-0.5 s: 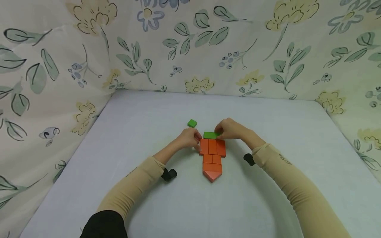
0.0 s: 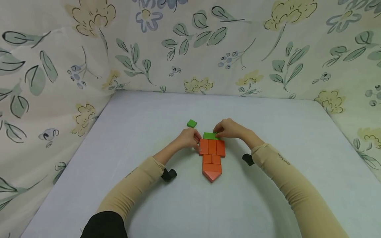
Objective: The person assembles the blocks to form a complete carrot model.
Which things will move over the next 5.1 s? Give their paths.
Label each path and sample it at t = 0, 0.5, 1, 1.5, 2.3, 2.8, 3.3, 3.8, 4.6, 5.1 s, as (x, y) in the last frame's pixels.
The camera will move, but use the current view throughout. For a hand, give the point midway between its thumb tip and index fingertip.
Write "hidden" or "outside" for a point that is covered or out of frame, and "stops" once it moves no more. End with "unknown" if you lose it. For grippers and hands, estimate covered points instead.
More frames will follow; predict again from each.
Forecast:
small green square block: (192, 124) (192, 124) (192, 124) (192, 124) (192, 124) (192, 124) (192, 124) (192, 124) (198, 118) (210, 118)
right hand: (214, 136) (214, 134) (196, 130) (193, 133) (202, 128) (203, 129) (204, 127) (194, 121) (200, 119) (211, 120)

